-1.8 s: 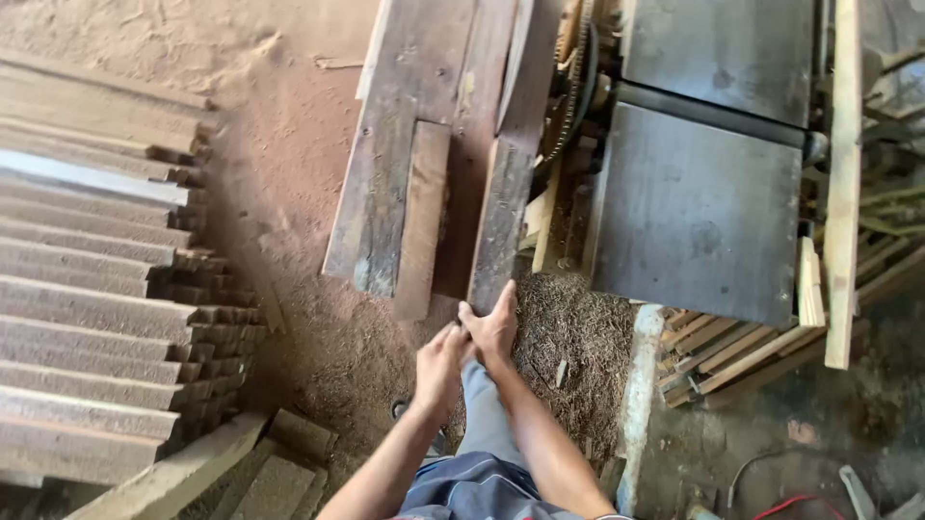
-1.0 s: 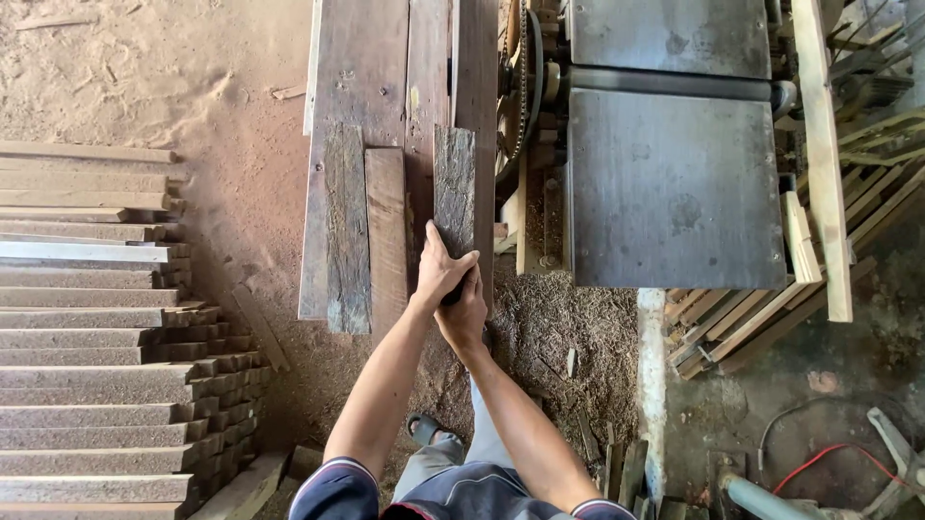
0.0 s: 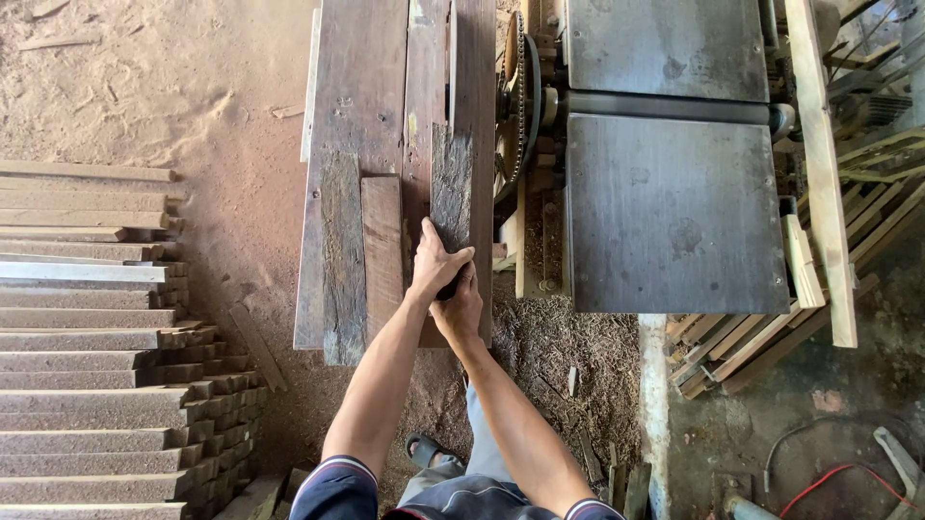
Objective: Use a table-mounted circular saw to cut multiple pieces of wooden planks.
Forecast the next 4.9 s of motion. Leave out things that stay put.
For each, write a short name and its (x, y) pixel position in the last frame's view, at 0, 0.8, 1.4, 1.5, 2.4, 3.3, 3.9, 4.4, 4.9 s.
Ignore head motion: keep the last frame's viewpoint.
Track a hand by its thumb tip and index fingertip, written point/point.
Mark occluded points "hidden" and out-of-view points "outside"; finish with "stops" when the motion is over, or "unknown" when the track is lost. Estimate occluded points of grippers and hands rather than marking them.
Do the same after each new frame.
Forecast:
weathered gray wooden plank: (451, 209) (455, 187) (455, 174) (455, 172) (456, 150) (457, 130) (454, 124) (459, 117) (460, 108)
left hand: (472, 251)/(421, 217) (438, 246)/(432, 236) (439, 231)/(432, 221) (440, 229)/(432, 218) (439, 206)/(433, 197) (439, 187)/(437, 178) (436, 176)/(433, 165) (439, 165)/(436, 156) (438, 157)/(435, 147)
right hand: (427, 288)/(473, 257) (438, 263)/(481, 232) (441, 248)/(481, 219) (440, 246)/(480, 218) (439, 222)/(482, 194) (438, 204)/(482, 175) (467, 204)/(473, 190) (470, 193)/(478, 179) (469, 182)/(477, 170)

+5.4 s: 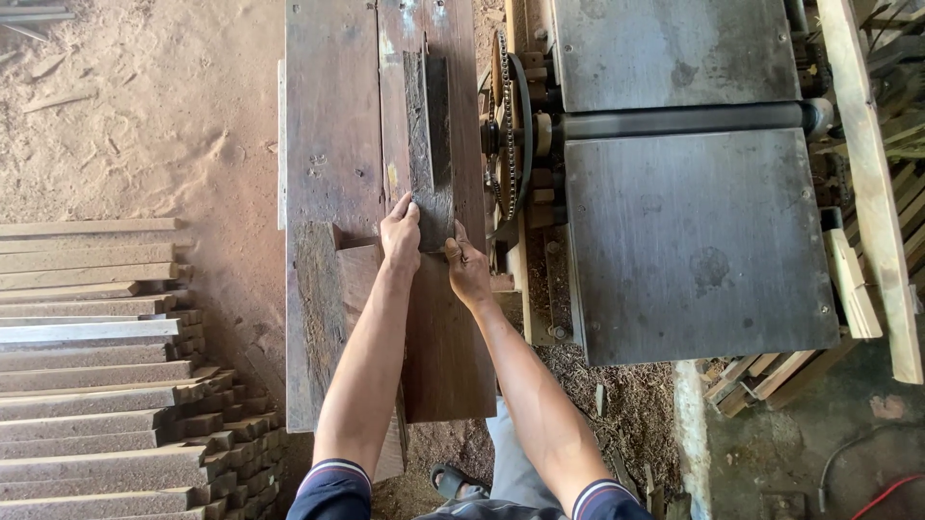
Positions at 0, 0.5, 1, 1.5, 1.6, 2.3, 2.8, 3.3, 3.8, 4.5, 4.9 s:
weathered gray wooden plank: (431, 150) (428, 143) (425, 138) (422, 132) (423, 130) (421, 103) (429, 180) (462, 348) (477, 353) (449, 335) (446, 326)
brown sawn wood piece: hidden hidden hidden hidden hidden hidden hidden hidden (435, 432) (331, 376) (322, 394)
left hand: (414, 203)/(412, 190) (412, 194)/(409, 182) (409, 188)/(407, 177) (407, 183)/(405, 172) (407, 180)/(405, 169) (403, 150)/(402, 136) (419, 243)/(414, 229) (467, 440)/(441, 412) outside/(429, 474) (355, 423)/(308, 399) (363, 404)/(302, 393)
right hand: (447, 238)/(457, 221) (445, 229)/(454, 211) (442, 222)/(449, 206) (440, 205)/(445, 197) (441, 202)/(445, 191) (437, 173)/(441, 163) (447, 256)/(455, 248) (488, 437)/(488, 428) (484, 448)/(502, 423) (433, 421)/(473, 396) (430, 410)/(475, 379)

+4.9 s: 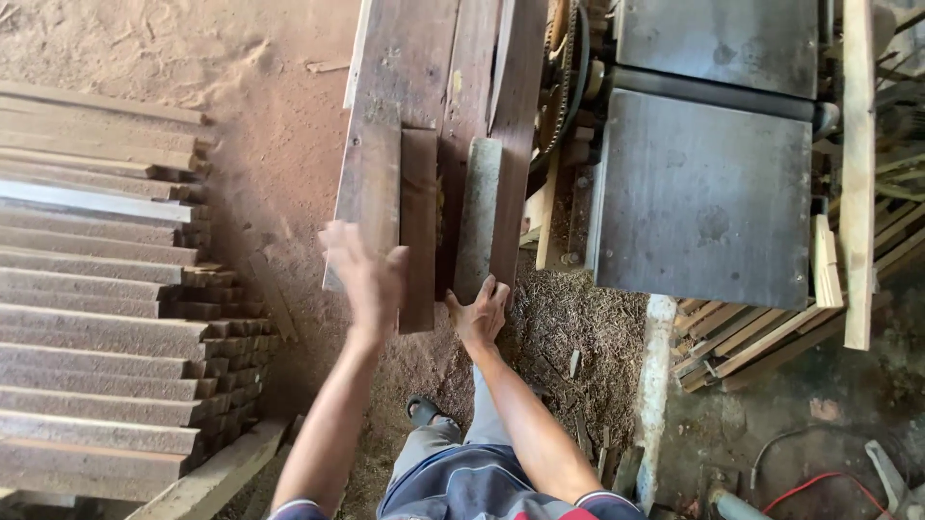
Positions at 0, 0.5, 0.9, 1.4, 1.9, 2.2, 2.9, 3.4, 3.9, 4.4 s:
weathered gray wooden plank: (478, 220) (478, 210) (477, 202) (481, 175) (485, 142) (487, 127) (478, 223) (527, 235) (475, 234) (480, 210)
left hand: (406, 249)/(358, 221) (491, 252)/(448, 221) (492, 240)/(452, 214) (495, 214)/(456, 190) (470, 206)/(456, 190) (471, 198)/(457, 178) (478, 277)/(455, 242) (500, 266)/(497, 224) (497, 275)/(457, 260) (494, 258)/(453, 228)
right hand: (448, 293)/(494, 273) (454, 284)/(482, 270) (452, 276)/(485, 259) (456, 253)/(489, 232) (469, 211)/(497, 196) (469, 196)/(497, 181) (469, 308)/(500, 285) (551, 285)/(575, 280) (450, 317)/(489, 291) (442, 294)/(487, 267)

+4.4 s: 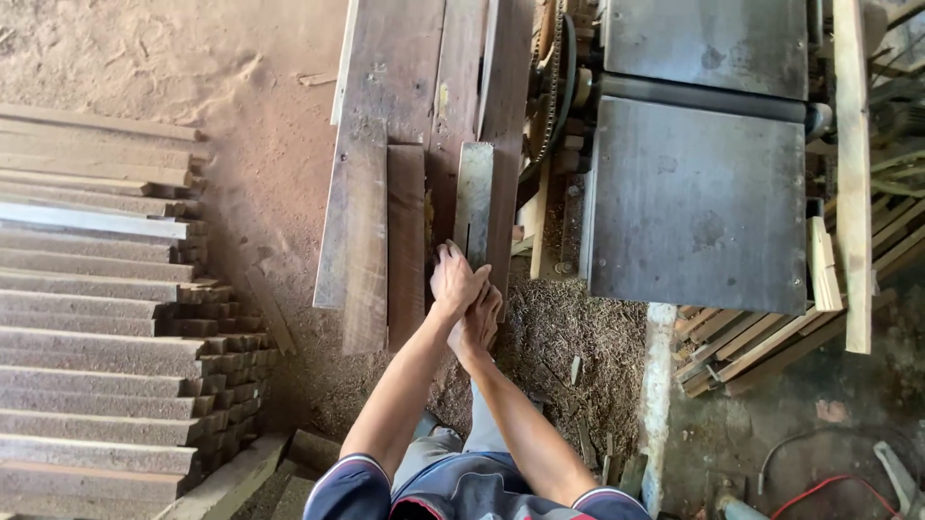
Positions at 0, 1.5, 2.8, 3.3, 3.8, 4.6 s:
weathered gray wooden plank: (473, 221) (474, 141) (494, 342) (381, 441) (348, 458) hidden
brown sawn wood piece: (366, 248) (366, 248) (366, 248) (366, 248) (366, 248) (390, 267)
left hand: (489, 268)/(446, 240) (456, 195)/(452, 181) (499, 435)/(488, 394) (405, 472)/(404, 456) (340, 452)/(328, 446) (345, 375)/(336, 356)
right hand: (439, 306)/(482, 277) (445, 221)/(487, 199) (498, 454)/(497, 421) (429, 478)/(425, 474) (291, 494)/(285, 504) (367, 350)/(417, 314)

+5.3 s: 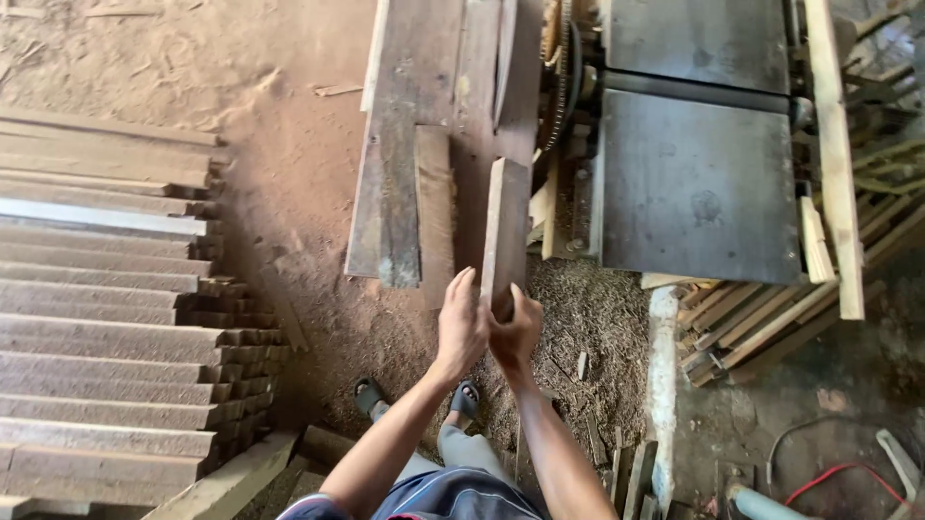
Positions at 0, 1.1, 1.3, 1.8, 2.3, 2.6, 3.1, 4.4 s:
brown sawn wood piece: (504, 238) (487, 199) (486, 196) (488, 188) (485, 175) (487, 169) (488, 171) (491, 134)
left hand: (482, 295)/(472, 268) (504, 229)/(466, 194) (503, 226)/(466, 190) (505, 215)/(468, 180) (471, 224)/(464, 209) (471, 218)/(466, 204) (470, 226)/(467, 208) (480, 185)/(469, 174)
right hand: (485, 303)/(514, 285) (467, 269)/(499, 245) (472, 261)/(498, 241) (472, 250)/(500, 232) (464, 237)/(504, 216) (464, 234)/(505, 211) (472, 234)/(504, 215) (485, 186)/(509, 173)

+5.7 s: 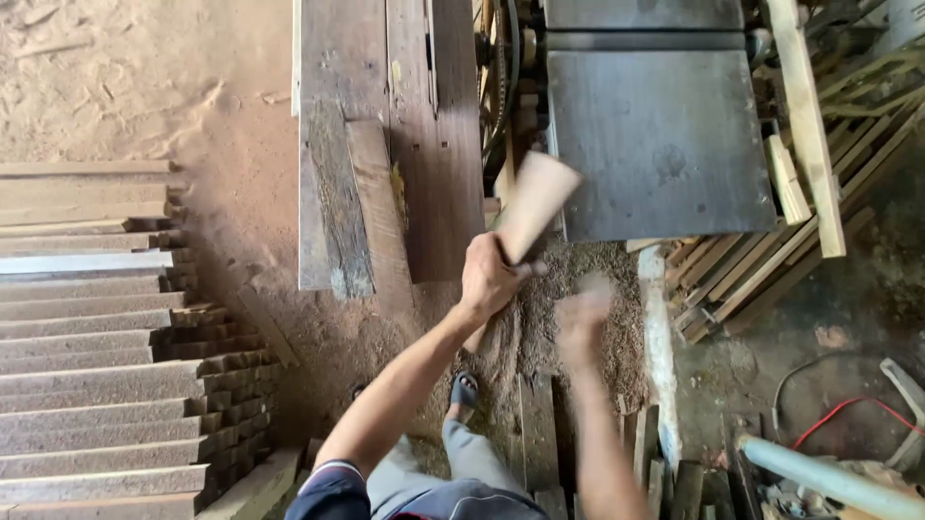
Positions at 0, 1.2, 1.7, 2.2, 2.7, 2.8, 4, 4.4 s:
brown sawn wood piece: (522, 220) (452, 193) (448, 180) (451, 172) (450, 160) (451, 154) (446, 114) (458, 167)
left hand: (536, 262)/(505, 251) (478, 232)/(425, 205) (473, 216)/(424, 191) (441, 212)/(434, 198) (439, 214)/(436, 204) (438, 209)/(436, 198) (436, 170)/(434, 155) (450, 233)/(449, 216)
right hand: (570, 298)/(573, 283) (438, 270)/(476, 239) (433, 257)/(470, 224) (431, 248)/(475, 210) (438, 228)/(476, 198) (435, 227)/(476, 195) (430, 191)/(473, 150) (452, 242)/(487, 214)

